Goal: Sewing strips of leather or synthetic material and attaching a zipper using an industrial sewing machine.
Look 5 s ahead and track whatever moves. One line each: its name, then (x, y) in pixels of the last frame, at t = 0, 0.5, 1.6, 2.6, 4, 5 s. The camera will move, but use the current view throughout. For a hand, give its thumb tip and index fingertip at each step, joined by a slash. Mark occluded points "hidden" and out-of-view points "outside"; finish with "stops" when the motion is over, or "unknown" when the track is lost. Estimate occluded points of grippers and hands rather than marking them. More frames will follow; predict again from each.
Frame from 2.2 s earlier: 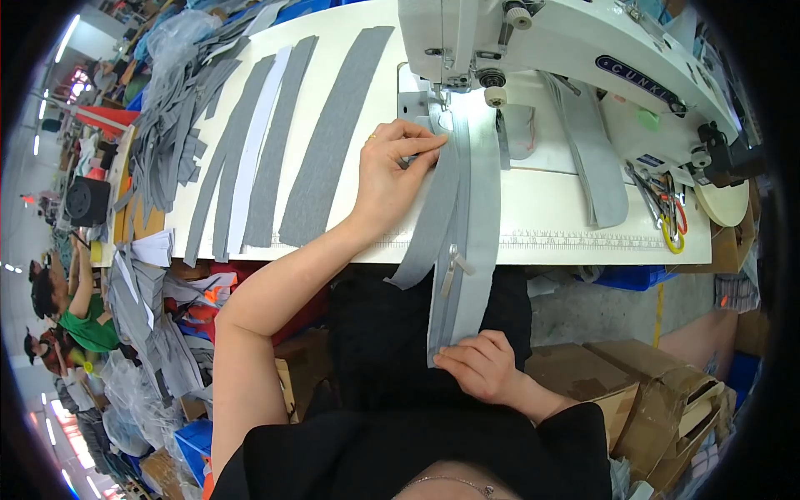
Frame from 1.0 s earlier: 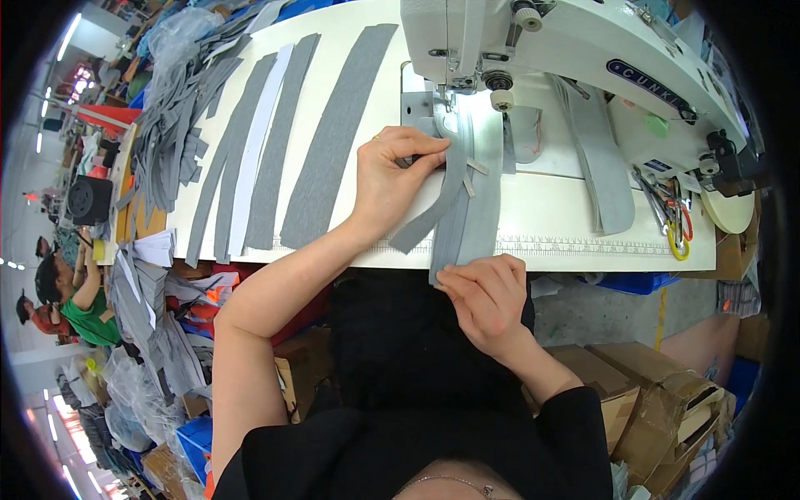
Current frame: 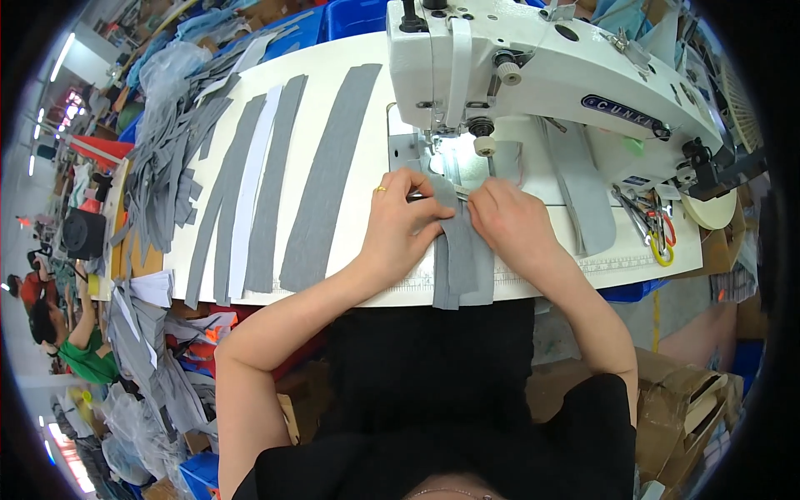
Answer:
grey zipper panel with sewn strips: (461, 215) (466, 219) (455, 218) (461, 212) (455, 202) (457, 183)
left hand: (430, 227)/(446, 212) (431, 231)/(444, 219) (423, 204)/(429, 186) (409, 204)/(442, 192) (419, 197)/(434, 180) (419, 203)/(434, 188)
right hand: (473, 215)/(482, 207) (457, 152)/(474, 142) (469, 295)/(456, 280) (462, 301)/(453, 288) (452, 293)/(450, 272) (460, 247)/(464, 231)

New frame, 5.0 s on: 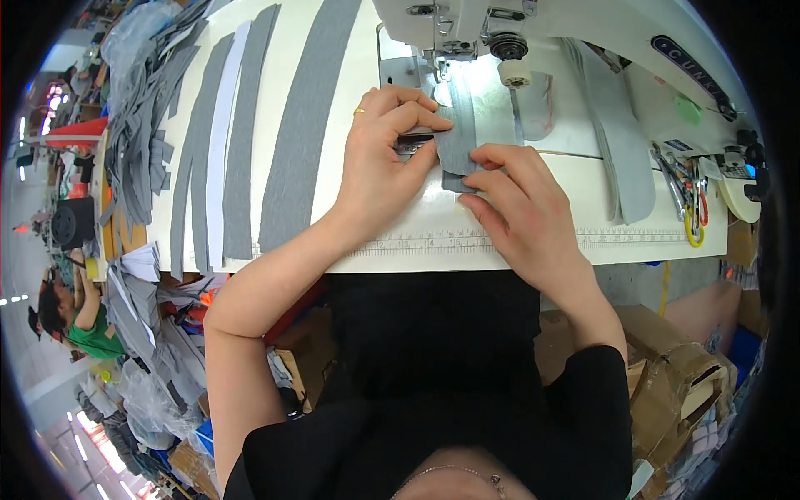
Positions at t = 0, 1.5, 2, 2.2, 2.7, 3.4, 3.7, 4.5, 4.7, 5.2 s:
grey zipper panel with sewn strips: (470, 119) (461, 92) (455, 84) (459, 76) outside (386, 0) hidden hidden hidden hidden
light grey lining strip: (620, 137) (620, 137) (620, 137) (620, 137) (620, 137) (620, 137) (620, 137) (585, 169) (532, 200) (507, 204)
left hand: (422, 142)/(441, 124) (442, 141)/(437, 120) (436, 139)/(432, 101) (403, 87)/(404, 71) (397, 34)/(411, 20) (404, 97)/(406, 64) outside (546, 137)/(552, 152) (562, 146)/(557, 152) (509, 186)/(516, 155)
right hand: (474, 200)/(479, 181) (503, 153)/(482, 127) (497, 130)/(476, 106) (492, 130)/(479, 108) (498, 130)/(492, 100) (501, 136)/(497, 103) (553, 124)/(552, 90) (610, 200)/(621, 198) (519, 328)/(518, 306) (560, 122)/(541, 104)

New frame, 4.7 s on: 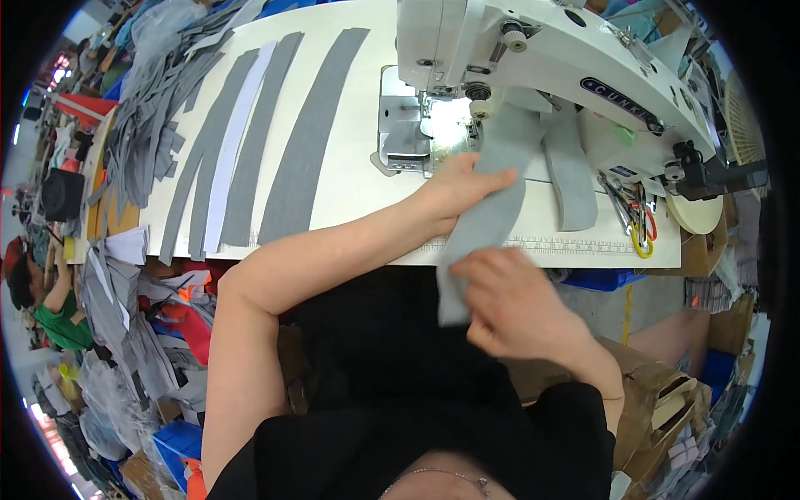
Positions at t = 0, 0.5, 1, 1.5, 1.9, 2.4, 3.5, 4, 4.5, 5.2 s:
light grey lining strip: (490, 212) (469, 219) (468, 227) (479, 231) (480, 239) (351, 249) (498, 326) (550, 263) (523, 285) (513, 285)
grey zipper with metal pulls: hidden hidden hidden hidden (139, 132) (233, 120) (429, 279) (493, 269) (476, 282) (469, 283)
left hand: (516, 171)/(513, 178) (472, 202)/(479, 180) (472, 220)/(487, 194) (397, 141)/(398, 146) (169, 137)/(165, 136) (294, 144)/(295, 136) (429, 343)/(439, 286) (471, 301)/(477, 294) (487, 281)/(473, 275) (490, 240)/(489, 227)
right hand: (481, 318)/(480, 298) (515, 152)/(501, 138) (523, 98)/(539, 86) (496, 180)/(500, 179) (498, 186)/(501, 186) (359, 225)/(359, 218) (525, 302)/(527, 287) (614, 209)/(594, 201) (549, 245)/(532, 212) (520, 237)/(526, 225)

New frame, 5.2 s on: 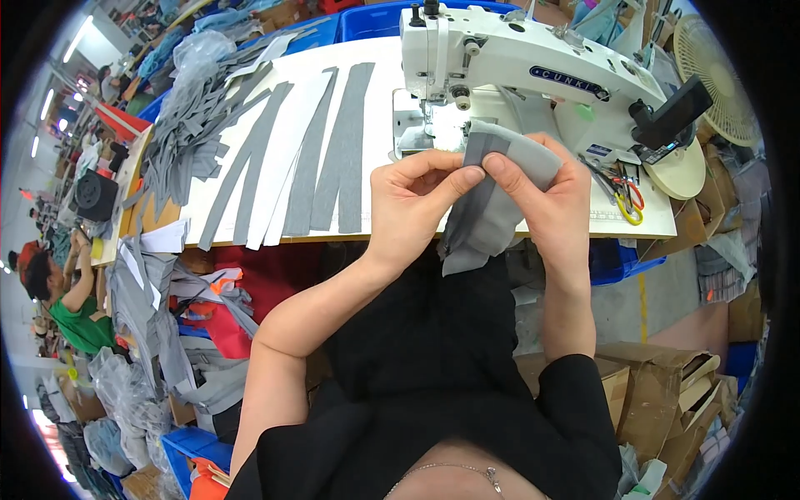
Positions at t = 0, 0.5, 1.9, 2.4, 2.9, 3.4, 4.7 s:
light grey lining strip: (500, 206) (476, 207) (479, 218) stops
grey zipper with metal pulls: (466, 206) (441, 201) (447, 209) (445, 201) stops
left hand: (476, 174)/(474, 166) (458, 162)/(455, 153) (420, 181)/(409, 154) (397, 133)/(392, 114) (394, 135)/(389, 114) (394, 136)/(389, 115) (362, 130)/(360, 125)
right hand: (491, 158)/(498, 158) (479, 155)/(491, 149) (447, 144)/(458, 144) (447, 133)/(455, 131) stops

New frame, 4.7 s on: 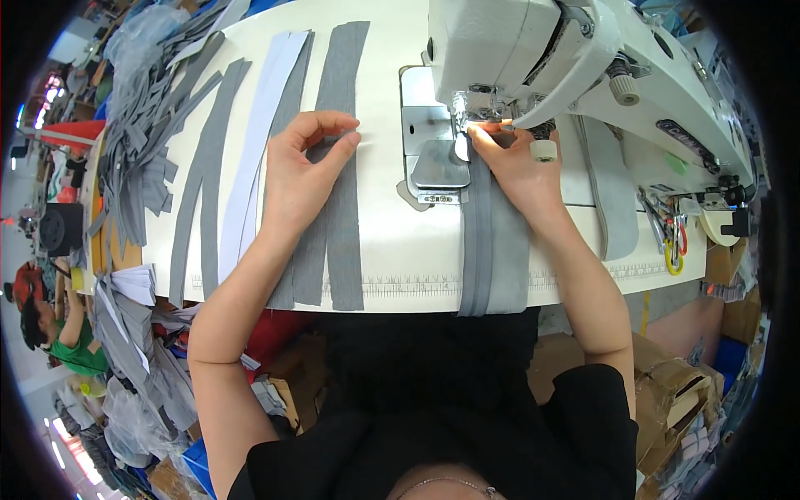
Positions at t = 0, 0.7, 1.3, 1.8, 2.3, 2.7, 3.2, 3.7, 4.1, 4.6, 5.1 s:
light grey lining strip: (509, 250) (503, 163) stops
grey fabric strip: (344, 169) (344, 170) (438, 250) (475, 281) (472, 278) (458, 238) (461, 251) (466, 246) (464, 246) (461, 240) (458, 238)
left hand: (354, 137)/(351, 127) (351, 146)/(330, 135) (414, 146)/(415, 156) (476, 235)/(473, 242) (484, 217)/(483, 206) (452, 162)/(453, 159) (441, 190)/(454, 168) (438, 199)/(451, 170) (441, 190)/(450, 156) (443, 138)/(438, 124) (444, 136)/(439, 108)
right hand: (475, 141)/(491, 137) (438, 221)/(462, 175) (484, 358)/(485, 338) (489, 255)/(502, 236) (492, 248)/(487, 245) (464, 227)/(472, 221) (469, 198)/(491, 192) (470, 186)/(482, 190) (470, 172)/(480, 175) (483, 200)/(469, 176) (486, 204)/(470, 174)

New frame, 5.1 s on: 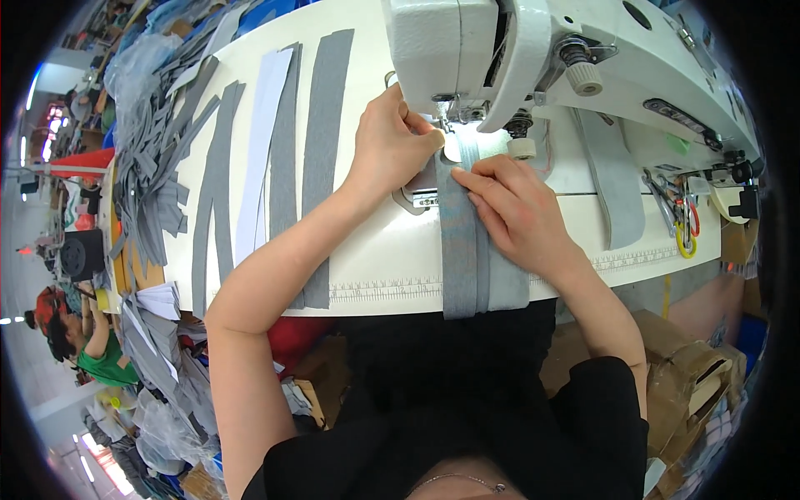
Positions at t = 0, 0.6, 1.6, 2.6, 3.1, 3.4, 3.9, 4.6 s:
light grey lining strip: (506, 269) (506, 269) (506, 255) (510, 244) (508, 259) (505, 304) (506, 327) (505, 329)
grey zipper with metal pulls: (482, 256) (482, 256) (482, 256) (479, 269) (479, 269) (478, 305) (483, 322) (477, 319)
grey fabric strip: (459, 237) (456, 237) (463, 234) (450, 283) (458, 291) (459, 331) (462, 345) (455, 338)
left hand: (436, 138)/(430, 109) (426, 154)/(412, 132) (455, 245)/(432, 231) (447, 330)/(452, 318) (464, 322)/(471, 316) (476, 360)/(474, 350) (481, 385)/(479, 374) (481, 375)/(481, 353)
right hand: (483, 202)/(463, 175) (481, 201)/(461, 169) (507, 302)/(504, 295) (477, 313)/(477, 318) (480, 347)/(480, 339) (480, 384)/(482, 383) (485, 409)/(499, 395) (480, 411)/(477, 408)

